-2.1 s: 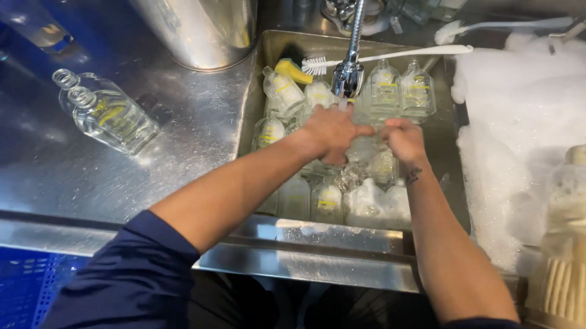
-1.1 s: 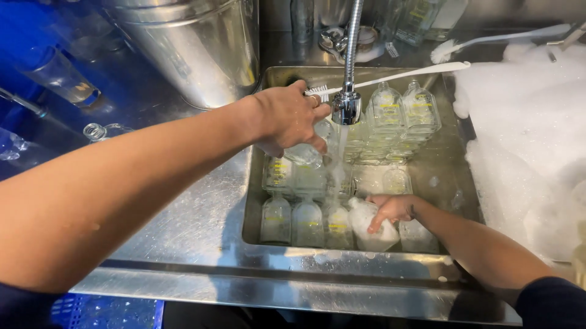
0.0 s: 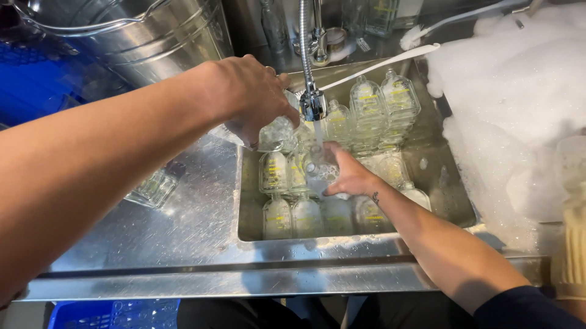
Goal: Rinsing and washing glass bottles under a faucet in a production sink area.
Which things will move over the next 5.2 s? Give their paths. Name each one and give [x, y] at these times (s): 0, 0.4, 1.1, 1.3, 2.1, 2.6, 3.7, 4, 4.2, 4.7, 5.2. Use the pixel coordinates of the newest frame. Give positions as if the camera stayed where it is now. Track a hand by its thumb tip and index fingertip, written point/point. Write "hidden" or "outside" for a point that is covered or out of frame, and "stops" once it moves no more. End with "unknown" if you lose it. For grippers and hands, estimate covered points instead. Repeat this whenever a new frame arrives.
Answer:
clear glass bottle with yellow print: [266, 130] [273, 130] [265, 127] [265, 126] [237, 167] [237, 168] [235, 174] [234, 174] [238, 171] [257, 176] [262, 153]
clear glass bottle with yellow print: hidden hidden hidden hidden hidden hidden hidden hidden hidden [271, 174] [267, 146]
pair of glass bottles with yellow print: [321, 171] [328, 167] [327, 171] [327, 171] [323, 167] [324, 167] [326, 163] [325, 162] [321, 161] [317, 158] [306, 155]
left hand: [255, 152]/[302, 126] [265, 148]/[310, 125] [266, 148]/[312, 120] [266, 149]/[311, 119] [245, 183]/[272, 148] [241, 188]/[270, 149] [236, 192]/[267, 157] [238, 190]/[269, 156] [249, 190]/[274, 152] [254, 163]/[261, 141] [238, 135]/[252, 132]
right hand: [321, 196]/[323, 143] [322, 194]/[323, 143] [320, 193]/[323, 145] [321, 192]/[325, 144] [320, 190]/[323, 143] [321, 189]/[322, 145] [319, 175]/[332, 135] [319, 173]/[333, 134] stops

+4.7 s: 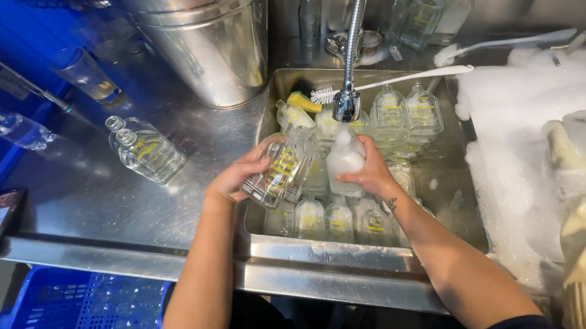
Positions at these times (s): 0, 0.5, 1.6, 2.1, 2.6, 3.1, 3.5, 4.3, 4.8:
clear glass bottle with yellow print: [273, 172] [280, 149] [283, 146] [278, 141] [270, 137] [292, 150] [330, 167] [333, 171] [334, 174]
clear glass bottle with yellow print: [288, 172] [287, 142] [291, 140] [287, 134] [280, 128] hidden hidden hidden hidden
pair of glass bottles with yellow print: [346, 165] [344, 163] [345, 162] [342, 162] [340, 156] [372, 161] [422, 134] [431, 144] [419, 143]
left hand: [275, 158]/[281, 137] [261, 126]/[271, 125] [269, 125]/[280, 130] [263, 125]/[275, 118] [248, 125]/[257, 115] [293, 149]/[275, 123] [343, 192]/[336, 152] stops
right hand: [336, 179]/[355, 142] [336, 180]/[356, 141] [336, 177]/[357, 141] [344, 150]/[347, 142] [355, 128]/[344, 139] [382, 134]/[370, 144] [453, 112]/[416, 128] [464, 133]/[442, 126] [457, 131]/[431, 121]

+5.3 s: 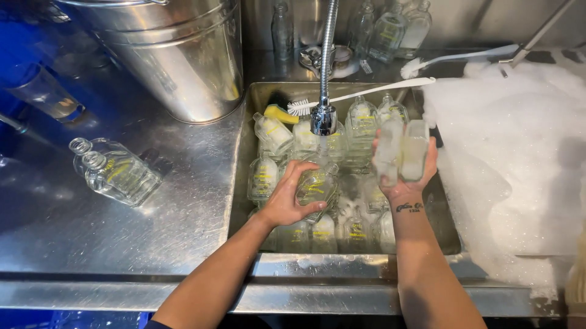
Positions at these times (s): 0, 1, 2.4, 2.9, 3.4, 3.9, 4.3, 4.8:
clear glass bottle with yellow print: [316, 186] [316, 185] [311, 170] stops
pair of glass bottles with yellow print: [401, 152] [399, 149] [386, 145] [386, 146] [390, 143] [387, 143] stops
left hand: [326, 205]/[318, 167] [325, 204]/[317, 168] [326, 188]/[311, 153] stops
right hand: [421, 138]/[394, 137] [426, 153]/[402, 147] [419, 144]/[397, 140] [421, 139]/[396, 135] [423, 143]/[396, 138] [420, 141]/[394, 139] [417, 139]/[392, 138] [419, 133]/[394, 137]

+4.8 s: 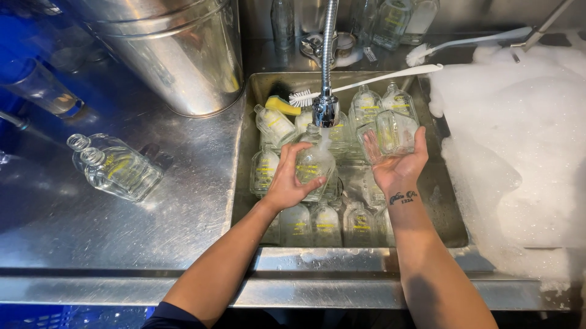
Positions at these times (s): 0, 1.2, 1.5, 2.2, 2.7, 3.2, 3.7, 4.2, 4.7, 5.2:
clear glass bottle with yellow print: [314, 164] [319, 181] [320, 176] [283, 162] [278, 145] stops
pair of glass bottles with yellow print: [388, 135] [388, 136] [388, 136] [362, 152] [329, 166] [325, 174] [327, 175] stops
left hand: [326, 183]/[313, 146] [328, 195]/[320, 160] [331, 189]/[319, 154] [260, 178]/[304, 158] [252, 157]/[304, 144] [261, 147]/[312, 136] [267, 151]/[313, 136] [269, 154]/[311, 137] [270, 156]/[312, 134] [270, 156]/[313, 132]
right hand: [424, 123]/[398, 128] [424, 125]/[397, 128] [424, 124]/[397, 126] [343, 170]/[378, 115] [323, 196]/[333, 142] [321, 200]/[322, 150] stops

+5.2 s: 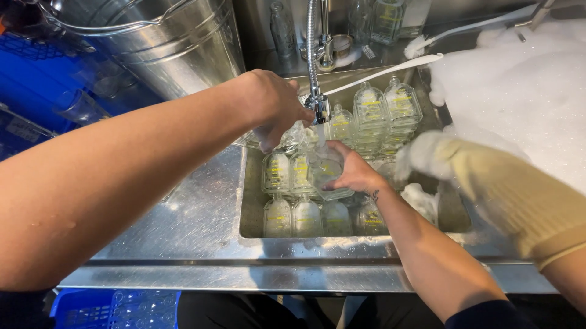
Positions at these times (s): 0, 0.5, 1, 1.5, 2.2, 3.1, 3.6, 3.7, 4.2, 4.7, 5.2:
clear glass bottle with yellow print: [274, 135] [271, 135] [271, 134] [241, 147] [225, 161] [153, 200] [134, 175] [129, 173] stops
clear glass bottle with yellow print: hidden hidden hidden [250, 138] [231, 152] [139, 190] [127, 165] [124, 163] [124, 163] [134, 159] [194, 122]
pair of glass bottles with yellow print: [328, 171] [327, 171] [327, 168] [335, 160] [335, 158] [325, 159] [331, 150] stops
left hand: [265, 148]/[306, 125] [263, 149]/[301, 124] [266, 149]/[304, 123] [257, 167]/[285, 131] [249, 179]/[277, 139] [179, 194]/[129, 180] [163, 184]/[108, 156] [149, 185]/[79, 161] [241, 167]/[229, 162] [121, 139]/[102, 145] [158, 93]/[146, 112]
right hand: [326, 188]/[324, 147] [325, 188]/[325, 146] [325, 187]/[325, 146] [324, 169]/[340, 131] [324, 168]/[343, 130] [318, 169]/[337, 129] [321, 169]/[337, 129] [321, 170]/[337, 131] [322, 166]/[343, 128] stops

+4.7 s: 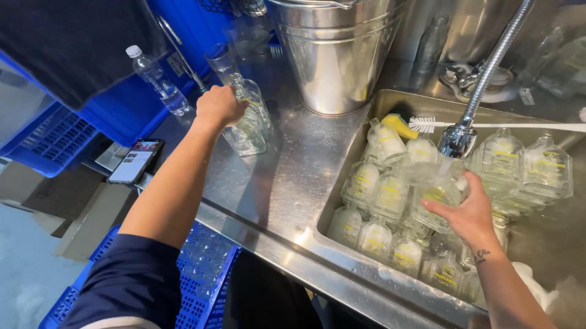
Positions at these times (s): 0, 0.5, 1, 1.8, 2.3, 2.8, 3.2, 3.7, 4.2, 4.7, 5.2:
clear glass bottle with yellow print: [247, 122] [325, 112] [360, 167] [418, 186] [403, 194] [428, 190] [426, 191] [427, 192] [425, 192] [427, 195] [428, 200]
pair of glass bottles with yellow print: [437, 196] [440, 196] [435, 197] [495, 195] [490, 194] [489, 196] [485, 195] stops
left hand: [248, 101]/[231, 101] [310, 75]/[293, 88] [364, 138]/[347, 139] [425, 160]/[410, 159] [425, 170]/[412, 160] [443, 180]/[430, 168] [444, 183]/[424, 173] [445, 186]/[427, 174] [437, 185]/[429, 173] [441, 186]/[432, 175] [441, 190]/[431, 178]
right hand: [422, 202]/[466, 171] [421, 201]/[463, 171] [421, 203]/[457, 170] [474, 197]/[527, 172] [468, 197]/[521, 170] [465, 196]/[520, 170] [463, 192]/[515, 169] [462, 193]/[515, 169] [463, 197]/[513, 172] stops

